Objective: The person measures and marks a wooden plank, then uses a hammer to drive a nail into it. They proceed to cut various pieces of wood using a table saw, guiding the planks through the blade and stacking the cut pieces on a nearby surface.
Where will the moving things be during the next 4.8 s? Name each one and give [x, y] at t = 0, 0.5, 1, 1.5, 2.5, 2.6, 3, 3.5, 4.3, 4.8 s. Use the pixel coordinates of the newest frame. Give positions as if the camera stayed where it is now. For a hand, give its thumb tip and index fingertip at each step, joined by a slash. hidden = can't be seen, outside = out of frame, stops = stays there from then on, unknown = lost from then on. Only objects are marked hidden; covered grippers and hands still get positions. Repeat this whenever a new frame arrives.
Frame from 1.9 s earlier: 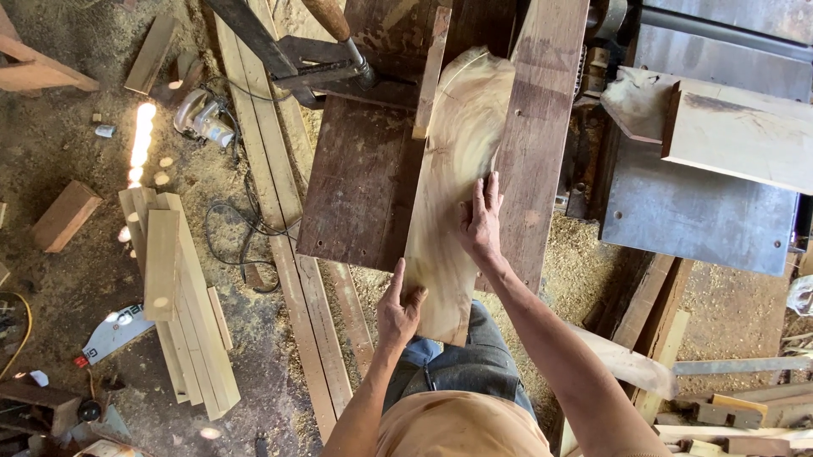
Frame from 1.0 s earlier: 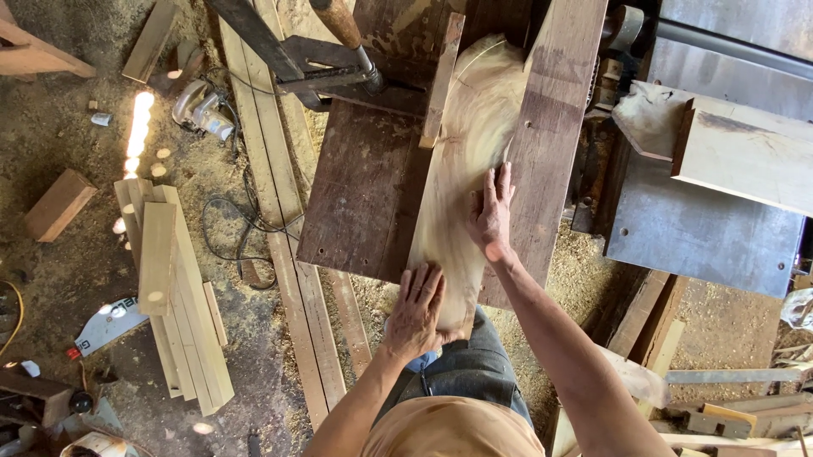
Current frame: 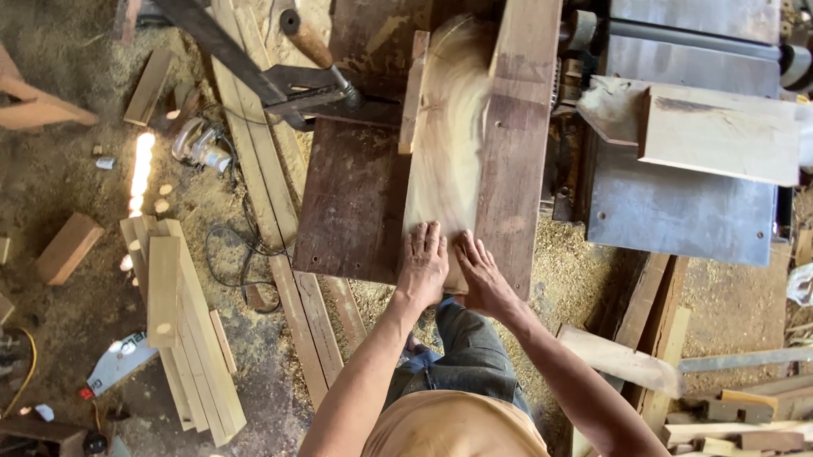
wide wooden plank with swirling grain and rounded end: [448, 155] [461, 138] [468, 132] [473, 126] [487, 110] [489, 108] [495, 98] [522, 93] [506, 94] [488, 159]
thin wooden edge strip: hidden hidden hidden hidden hidden hidden [514, 129] [524, 128] [519, 131] [510, 175]
left hand: [431, 280]/[442, 240] [443, 270]/[453, 225] [448, 273]/[456, 222] [440, 256]/[450, 226] [447, 236]/[456, 200] [450, 234]/[459, 197] [458, 225]/[466, 188] [487, 217]/[499, 178] [474, 216]/[486, 180] [455, 298]/[465, 260]
right hand: [453, 299]/[453, 245] [455, 280]/[460, 226] [463, 272]/[466, 224] [463, 272]/[471, 220] [544, 271]/[543, 262] [550, 264]/[549, 255] [546, 212]/[542, 203] [531, 158]/[521, 159] [517, 158]/[509, 161] [504, 227]/[497, 230]

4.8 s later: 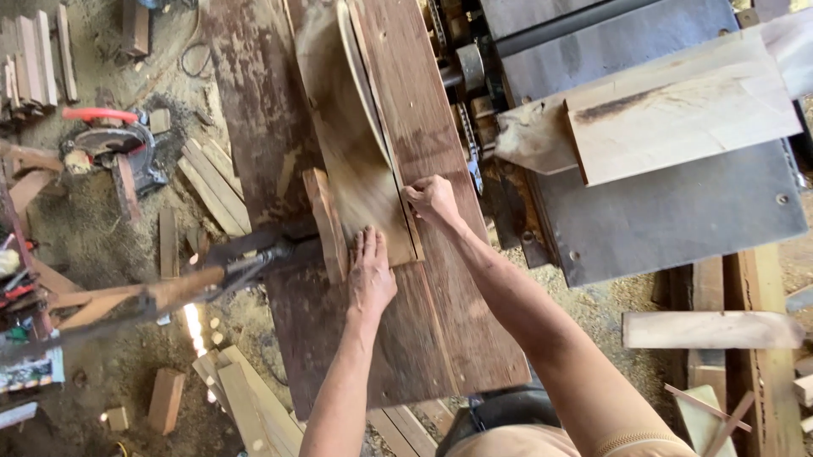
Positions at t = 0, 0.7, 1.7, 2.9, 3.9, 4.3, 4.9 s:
wide wooden plank with swirling grain and rounded end: [353, 140] [412, 286] [428, 387] outside outside outside outside
thin wooden edge strip: [387, 142] [449, 278] hidden hidden hidden hidden hidden
left hand: [387, 274]/[379, 237] [455, 406]/[434, 381] outside outside outside outside outside
right hand: [407, 191]/[405, 196] [467, 345]/[473, 337] outside outside outside outside [646, 362]/[646, 369]

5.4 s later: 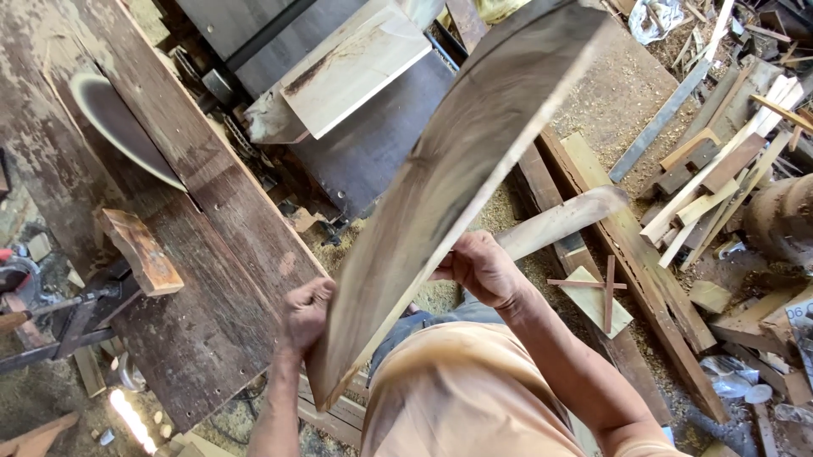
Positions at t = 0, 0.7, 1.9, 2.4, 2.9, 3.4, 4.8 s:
wide wooden plank with swirling grain and rounded end: [451, 184] [440, 209] [474, 235] [427, 200] [369, 135] [373, 155] [402, 168]
short pale rectangular board with dark streak: [356, 70] [356, 70] [356, 70] [356, 70] hidden hidden [448, 141]
left hand: [338, 283]/[345, 301] [347, 293]/[356, 305] [344, 282]/[338, 276] [417, 262]/[389, 192] [379, 174]/[364, 118] [371, 120]/[338, 110] [404, 162]/[382, 153]
right hand: [454, 238]/[428, 243] [441, 259]/[431, 256] [477, 276]/[468, 258] [422, 232]/[411, 234] [406, 168]/[411, 169] [389, 184]/[397, 188] [380, 202]/[390, 212]

